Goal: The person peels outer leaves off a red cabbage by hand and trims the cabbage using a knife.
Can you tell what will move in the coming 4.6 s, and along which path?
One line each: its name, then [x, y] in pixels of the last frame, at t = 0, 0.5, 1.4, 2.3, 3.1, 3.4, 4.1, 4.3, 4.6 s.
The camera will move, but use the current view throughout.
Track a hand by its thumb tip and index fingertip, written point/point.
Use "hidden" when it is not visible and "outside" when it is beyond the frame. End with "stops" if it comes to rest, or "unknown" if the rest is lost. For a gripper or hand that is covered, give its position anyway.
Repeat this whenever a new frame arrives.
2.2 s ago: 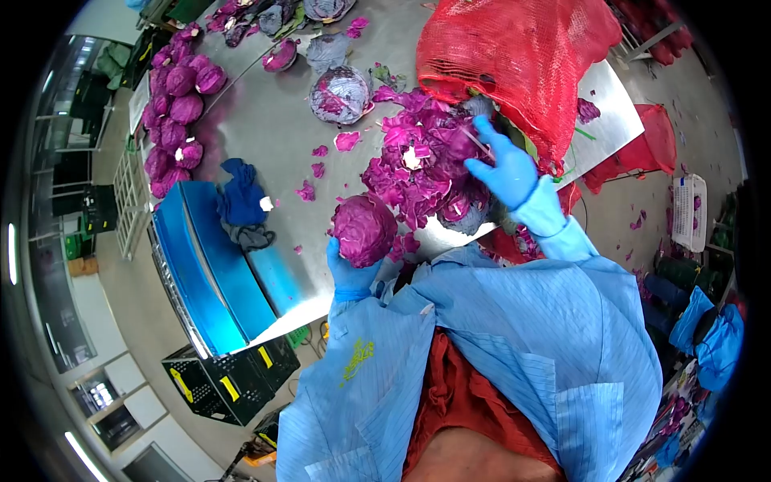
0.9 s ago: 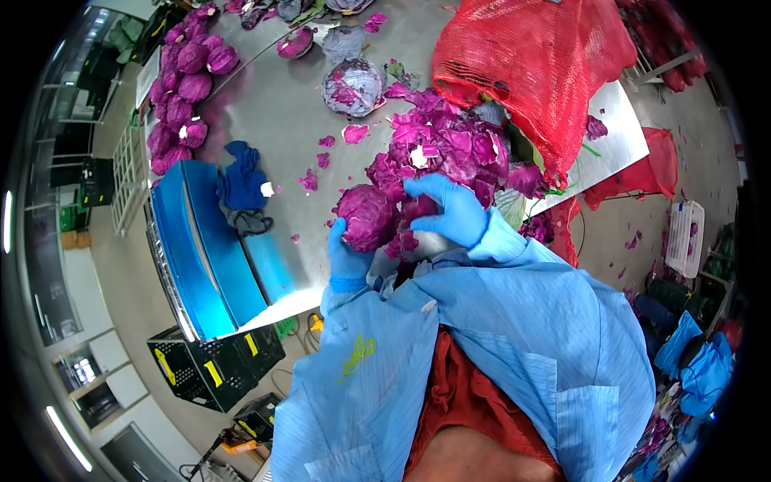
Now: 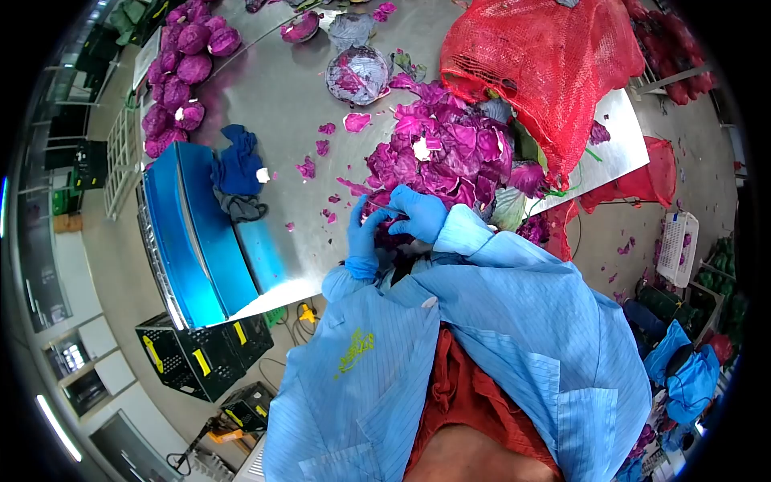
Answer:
red cabbage head: [385, 221] [389, 218] [393, 213] [379, 215] [376, 210] [379, 209] [361, 198] stops
small knife: [384, 207] [391, 193] [405, 165] [437, 178] [413, 176] [409, 184] [414, 189] [407, 178] [413, 163]
left hand: [379, 213]/[368, 197] [385, 205]/[371, 189] [366, 212]/[376, 194] [350, 219]/[367, 189] [338, 207]/[372, 182] [340, 207]/[370, 183] [336, 198]/[363, 178] [332, 198]/[370, 179] [331, 199]/[373, 180]
right hand: [391, 229]/[394, 207] [396, 223]/[402, 211] [395, 197]/[403, 193] [414, 213]/[420, 202] [397, 208]/[399, 198] [403, 211]/[407, 204] [404, 205]/[396, 164] [393, 201]/[390, 188] [400, 189]/[401, 187]

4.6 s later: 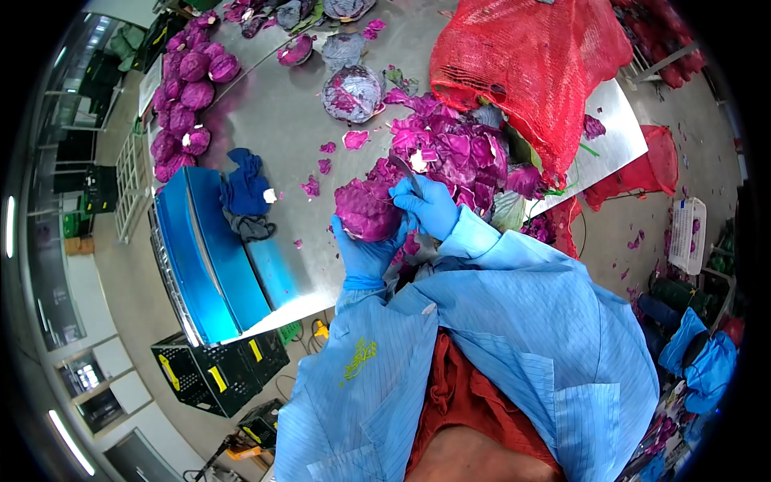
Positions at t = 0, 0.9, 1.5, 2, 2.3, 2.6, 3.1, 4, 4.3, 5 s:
red cabbage head: [366, 211] [355, 215] [359, 216] [364, 211] [368, 210] [371, 214] [370, 226] [360, 231] [364, 234] [364, 236]
small knife: [407, 175] [406, 189] [394, 194] [401, 201] [402, 204] [406, 205] [401, 210] [419, 183] [399, 197] [411, 185]
left hand: [332, 214]/[372, 194] [330, 218]/[364, 197] [381, 227]/[361, 201] [335, 220]/[358, 199] [349, 222]/[362, 201] [364, 229]/[356, 205] [374, 246]/[354, 216] [330, 245]/[351, 221] [343, 252]/[356, 224] [334, 256]/[355, 226]
right hand: [396, 201]/[397, 199] [398, 211]/[388, 181] [383, 218]/[372, 183] [383, 224]/[395, 181] [383, 223]/[397, 183] [393, 220]/[394, 180] [399, 227]/[385, 185] [405, 199]/[404, 169] [386, 220]/[385, 208] [400, 204]/[401, 211]

